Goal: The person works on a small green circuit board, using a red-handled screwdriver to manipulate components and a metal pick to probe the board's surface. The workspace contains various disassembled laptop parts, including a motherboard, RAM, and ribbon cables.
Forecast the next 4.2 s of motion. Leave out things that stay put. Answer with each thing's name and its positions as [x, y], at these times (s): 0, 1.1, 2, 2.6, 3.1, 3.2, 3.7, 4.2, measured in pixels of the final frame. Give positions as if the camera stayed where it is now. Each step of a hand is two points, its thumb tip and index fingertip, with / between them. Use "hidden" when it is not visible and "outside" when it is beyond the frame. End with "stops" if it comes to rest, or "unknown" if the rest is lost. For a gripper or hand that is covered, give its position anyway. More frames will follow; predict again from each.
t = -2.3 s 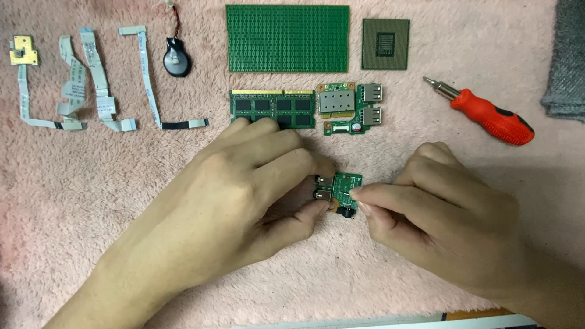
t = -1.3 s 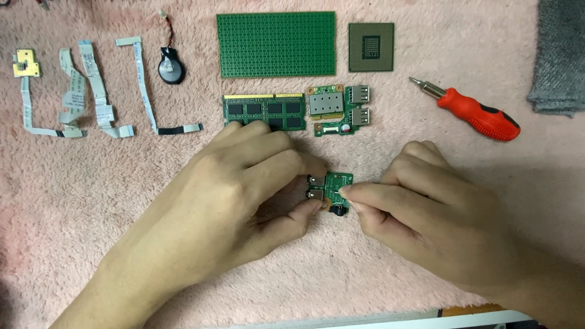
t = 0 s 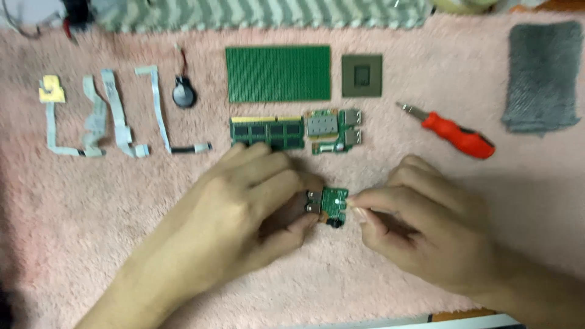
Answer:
small green circuit board with audio jacks: [329, 206] [339, 201] [346, 230] [335, 266] [335, 225] [336, 221] [336, 222] [328, 229]
thin silver metal pick: hidden hidden [414, 225] [394, 184] [404, 184] [402, 183] [400, 181] [419, 206]
left hand: [319, 221]/[311, 198] [349, 235]/[349, 178] [348, 254]/[359, 208] [326, 291]/[362, 232] [325, 280]/[327, 180] [326, 275]/[326, 176] [332, 266]/[328, 171] [327, 255]/[330, 194]
right hand: [364, 202]/[351, 198] [361, 210]/[362, 220] [382, 229]/[373, 230] [392, 196]/[381, 182] [353, 240]/[354, 186] [354, 234]/[355, 183] [350, 233]/[353, 196] [422, 194]/[403, 169]

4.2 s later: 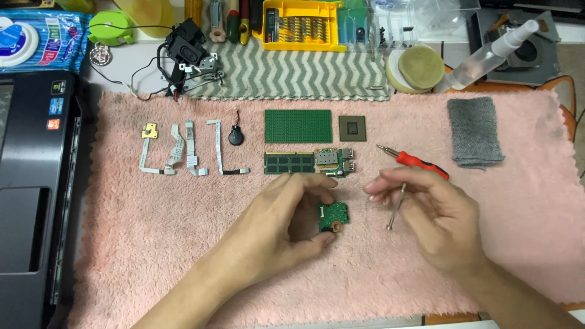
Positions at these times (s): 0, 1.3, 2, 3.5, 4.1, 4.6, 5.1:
thin silver metal pick: [397, 207] [394, 191] [388, 187] [408, 200] [406, 219] [400, 224] [393, 225]
left hand: [332, 239]/[333, 189] [335, 240]/[326, 181] [338, 236]/[337, 199] [349, 255]/[349, 209] [349, 254]/[343, 206] [348, 252]/[340, 204] [347, 248]/[338, 206]
right hand: [398, 199]/[382, 180] [373, 194]/[352, 205] [367, 205]/[368, 199] [395, 210]/[396, 203] [385, 233]/[383, 216] [374, 232]/[379, 218] [371, 229]/[377, 218]

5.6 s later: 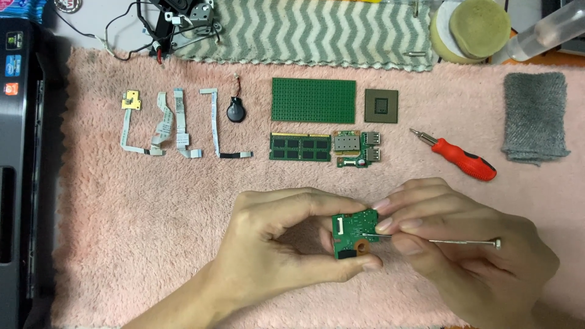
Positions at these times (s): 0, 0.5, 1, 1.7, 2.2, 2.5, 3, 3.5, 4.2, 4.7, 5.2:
small green circuit board with audio jacks: [355, 234] [356, 232] [339, 223] [339, 231] [339, 234] [339, 235] [363, 236] [359, 224] [354, 213] [373, 216] [396, 212]
thin silver metal pick: [432, 240] [454, 250] [430, 260] [399, 278] [397, 278] [397, 277] [418, 229] [436, 208] [484, 222] [519, 237] [470, 183]
left hand: [373, 271]/[363, 214] [376, 272]/[364, 210] [369, 253]/[332, 207] [369, 257]/[321, 224] [365, 258]/[326, 225] [367, 262]/[330, 225] [379, 281]/[374, 214] [367, 248]/[387, 212] [362, 242]/[369, 222] [382, 246]/[397, 211] [405, 246]/[421, 184]
right hand: [400, 242]/[410, 227] [423, 250]/[428, 235] [403, 262]/[401, 250] [363, 277]/[378, 263] [364, 267]/[370, 250] [370, 274]/[373, 254] [438, 243]/[442, 229] [424, 219]/[419, 215] [505, 202]/[470, 227] [542, 222]/[490, 248] [472, 193]/[467, 190]

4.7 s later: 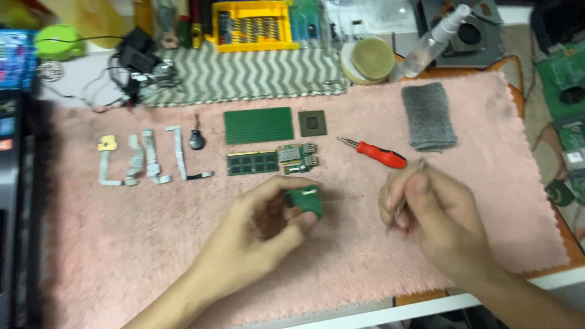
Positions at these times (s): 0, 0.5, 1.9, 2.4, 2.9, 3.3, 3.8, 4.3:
small green circuit board with audio jacks: [304, 201] [313, 191] [316, 187] [319, 194] [315, 194] [314, 193] [316, 196] [317, 199]
thin silver metal pick: [405, 197] [352, 160] [365, 181] [362, 183] [357, 182] [357, 183] [357, 187] [361, 189]
left hand: [313, 222]/[322, 195] [320, 213]/[329, 169] [295, 194]/[320, 163] [297, 201]/[323, 171] [298, 199]/[322, 169] [297, 199]/[322, 169] [297, 201]/[325, 171] [296, 201]/[327, 172]
right hand: [412, 182]/[393, 211] [354, 167]/[351, 166] [350, 191]/[375, 180] [347, 190]/[370, 185] [340, 190]/[365, 187] [340, 193]/[365, 187] [339, 194]/[366, 190] [348, 195]/[369, 190]

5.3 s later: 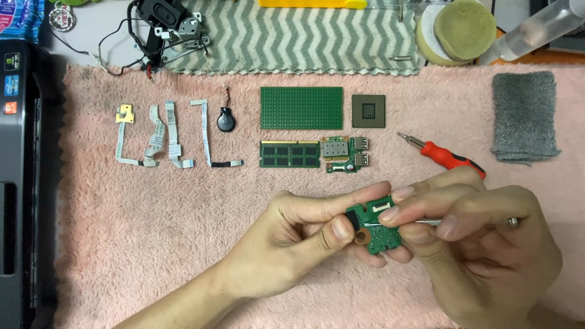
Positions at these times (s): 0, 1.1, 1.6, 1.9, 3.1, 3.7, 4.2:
thin silver metal pick: [437, 222] [442, 228] [435, 229] [439, 238] [449, 232] [458, 222] [451, 224]
left hand: [352, 230]/[387, 188] [350, 229]/[389, 190] [352, 234]/[388, 192] [354, 234]/[396, 194] [355, 232]/[397, 193] [344, 210]/[390, 182] [343, 209]/[389, 184]
right hand: [408, 226]/[454, 232] [418, 228]/[456, 238] [411, 232]/[450, 238] [415, 236]/[454, 246] [421, 226]/[464, 237] [433, 220]/[476, 231] [427, 226]/[469, 235]

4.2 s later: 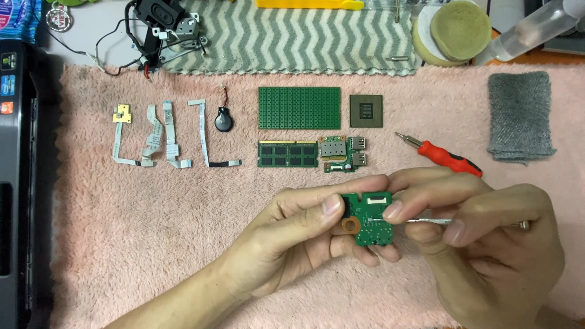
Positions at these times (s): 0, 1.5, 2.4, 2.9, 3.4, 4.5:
left hand: [339, 207]/[385, 183] [333, 203]/[381, 177] [337, 205]/[378, 177] [344, 213]/[383, 185] [349, 216]/[383, 187] [340, 210]/[379, 180]
right hand: [422, 223]/[464, 232] [422, 219]/[464, 225] [413, 218]/[455, 224] [421, 225]/[460, 229] [414, 226]/[451, 233] [419, 222]/[457, 228]

